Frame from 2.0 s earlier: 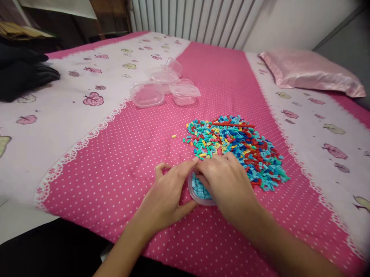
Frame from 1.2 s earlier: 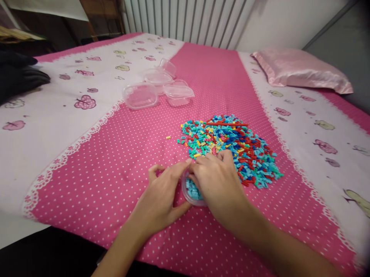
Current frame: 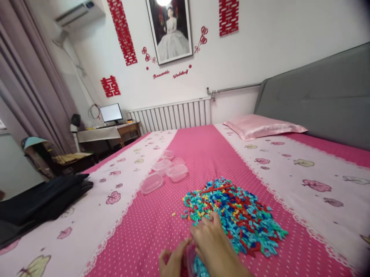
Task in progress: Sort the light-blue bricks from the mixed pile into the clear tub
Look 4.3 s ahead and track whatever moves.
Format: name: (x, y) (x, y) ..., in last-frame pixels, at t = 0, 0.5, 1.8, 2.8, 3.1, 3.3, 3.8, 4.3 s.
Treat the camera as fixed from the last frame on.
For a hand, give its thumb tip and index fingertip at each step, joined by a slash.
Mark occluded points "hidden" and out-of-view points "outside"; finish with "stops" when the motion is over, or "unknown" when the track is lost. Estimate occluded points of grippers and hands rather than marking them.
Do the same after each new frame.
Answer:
small light-blue brick: hidden hidden (289, 227) (269, 212) (200, 220) (215, 233) (230, 258) hidden
right hand: (196, 241)/(194, 241) (252, 197)/(249, 201) (283, 235)/(284, 222) (268, 216)/(263, 211) (200, 224)/(201, 219) (217, 234)/(217, 236) (236, 249)/(239, 264) (232, 249)/(234, 262)

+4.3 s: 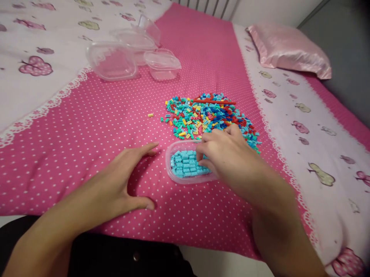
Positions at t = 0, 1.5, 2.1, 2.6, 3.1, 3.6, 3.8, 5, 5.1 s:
left hand: (157, 202)/(156, 149) (155, 203)/(156, 149) (156, 201)/(155, 149) (155, 197)/(155, 149) (158, 193)/(157, 148) stops
right hand: (206, 155)/(203, 164) (197, 158)/(198, 166) (199, 162)/(198, 167) (206, 154)/(202, 163) (198, 156)/(200, 167) (197, 156)/(197, 165) (198, 157)/(199, 168) (195, 160)/(197, 166) (196, 161)/(198, 167)

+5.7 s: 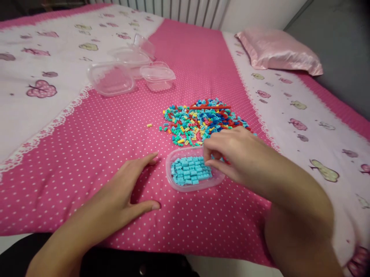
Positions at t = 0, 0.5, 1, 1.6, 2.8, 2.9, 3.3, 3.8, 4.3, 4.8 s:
small light-blue brick: hidden hidden hidden hidden (249, 140) (251, 139) (248, 118) (194, 134) hidden hidden
small light-blue brick: hidden hidden hidden hidden hidden hidden hidden hidden (211, 119) (213, 110)
left hand: (159, 201)/(156, 159) (171, 187)/(163, 149) (171, 180)/(163, 146) (177, 183)/(167, 143) (177, 192)/(170, 148) (175, 193)/(165, 146) (178, 117)/(190, 98) (193, 130)/(194, 131) (198, 144)/(199, 149) (198, 153)/(199, 163)
right hand: (209, 159)/(212, 165) (254, 141)/(255, 137) (236, 145)/(242, 137) unknown

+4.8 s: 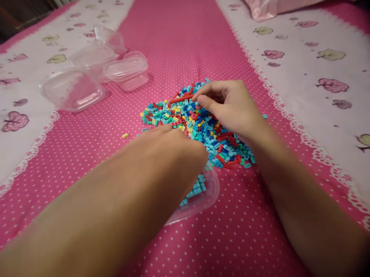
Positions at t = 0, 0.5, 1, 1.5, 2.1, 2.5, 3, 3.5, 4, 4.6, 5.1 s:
small light-blue brick: (195, 102) (187, 108) (186, 111) hidden hidden hidden hidden hidden hidden (178, 132) (185, 141)
left hand: (180, 168)/(181, 183) (189, 167)/(189, 183) (176, 154)/(180, 163) (170, 136)/(169, 139) (169, 132)/(170, 136) (178, 168)/(179, 174) (180, 167)/(181, 175) (180, 174)/(183, 177) (173, 153)/(176, 150) (176, 138)/(176, 135) (180, 141)/(185, 137)
right hand: (195, 100)/(190, 102) (187, 106)/(184, 110) (183, 112)/(182, 113) (159, 142)/(180, 134) (161, 145)/(179, 136) (166, 122)/(182, 120) (162, 121)/(181, 119) (157, 126)/(178, 125) (155, 139)/(176, 125) (148, 152)/(172, 115) (159, 168)/(183, 122)

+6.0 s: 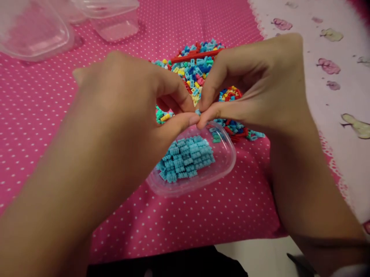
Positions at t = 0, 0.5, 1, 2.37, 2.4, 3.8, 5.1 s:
left hand: (195, 108)/(182, 115) (191, 133)/(183, 142) (189, 133)/(189, 146) (199, 129)/(185, 146) (197, 129)/(185, 146) (185, 103)/(174, 111) (138, 102)/(144, 98)
right hand: (185, 119)/(204, 114) (232, 68)/(219, 75) (239, 53)/(218, 75) (254, 41)/(214, 80) (254, 42)/(214, 80) (257, 33)/(245, 53) (261, 119)/(267, 112)

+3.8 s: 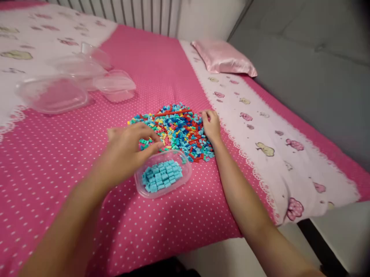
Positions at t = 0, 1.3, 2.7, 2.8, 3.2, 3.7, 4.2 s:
small light-blue brick: hidden (217, 149) (223, 148) (221, 145) (150, 136) hidden hidden
left hand: (163, 144)/(157, 147) (134, 141)/(137, 138) (137, 144)/(138, 140) (136, 141)/(137, 139) (152, 138)/(149, 120) (159, 159)/(162, 159) (170, 169)/(170, 167)
right hand: (201, 106)/(200, 112) (216, 148)/(219, 144) (222, 146)/(224, 146) (217, 145)/(219, 144) (145, 132)/(153, 126) (173, 134)/(174, 132) (173, 129)/(170, 129)

